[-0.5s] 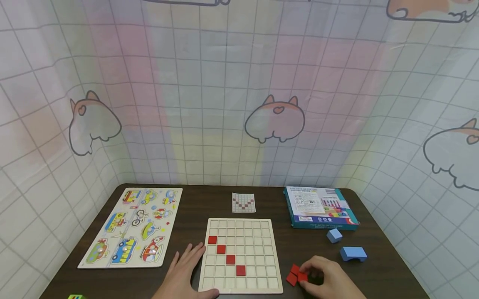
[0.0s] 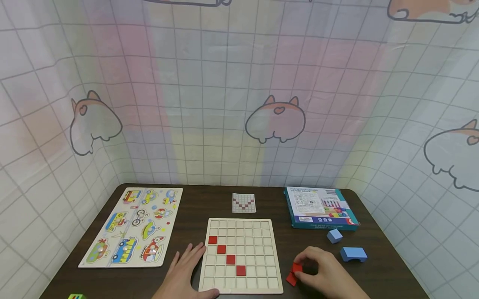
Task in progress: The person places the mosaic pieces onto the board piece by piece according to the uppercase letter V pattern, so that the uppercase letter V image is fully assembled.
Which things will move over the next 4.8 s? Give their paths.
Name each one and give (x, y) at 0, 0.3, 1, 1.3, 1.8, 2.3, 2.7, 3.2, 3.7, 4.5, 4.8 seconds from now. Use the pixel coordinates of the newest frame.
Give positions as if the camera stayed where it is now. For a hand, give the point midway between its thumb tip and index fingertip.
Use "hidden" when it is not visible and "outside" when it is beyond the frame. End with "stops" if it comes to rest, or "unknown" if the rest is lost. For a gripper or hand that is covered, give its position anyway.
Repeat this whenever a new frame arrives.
red square mosaic tile: (297, 268) (289, 263) (269, 260) (260, 261) (251, 259) stops
right hand: (291, 263) (283, 258) (263, 256) (255, 258) (248, 257) (248, 255) (249, 255) (259, 252) (270, 249) (288, 245) (293, 248)

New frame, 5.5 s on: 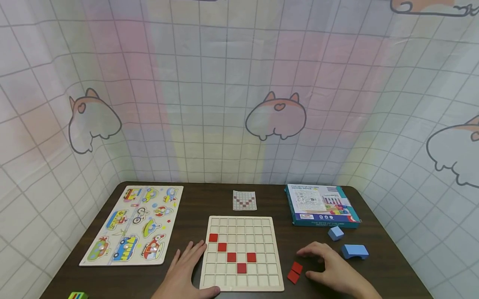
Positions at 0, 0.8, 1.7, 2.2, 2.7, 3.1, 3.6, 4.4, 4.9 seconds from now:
red square mosaic tile: (297, 267) (298, 272) (303, 258) (298, 248) (288, 243) (279, 240) (268, 240) (261, 245) (261, 247)
right hand: (296, 259) (293, 267) (296, 252) (292, 244) (283, 239) (274, 237) (264, 238) (257, 241) (257, 243)

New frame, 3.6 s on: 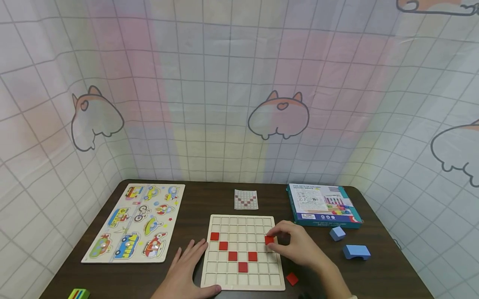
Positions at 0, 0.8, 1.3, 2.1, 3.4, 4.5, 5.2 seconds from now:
red square mosaic tile: (269, 240) (262, 245) stops
right hand: (265, 237) (258, 241) (258, 242) (261, 241) (286, 253) (284, 269) (285, 267)

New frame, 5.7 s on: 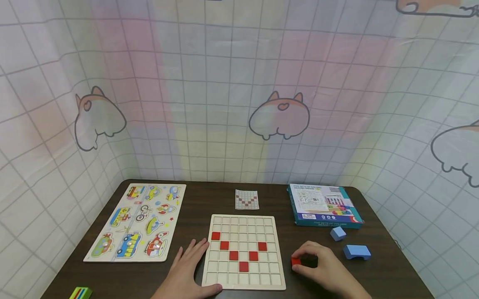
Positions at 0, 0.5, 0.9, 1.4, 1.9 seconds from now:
red square mosaic tile: (296, 262) (293, 250) (287, 242) (278, 235) hidden
right hand: (289, 256) (286, 246) (280, 238) (272, 232) unknown

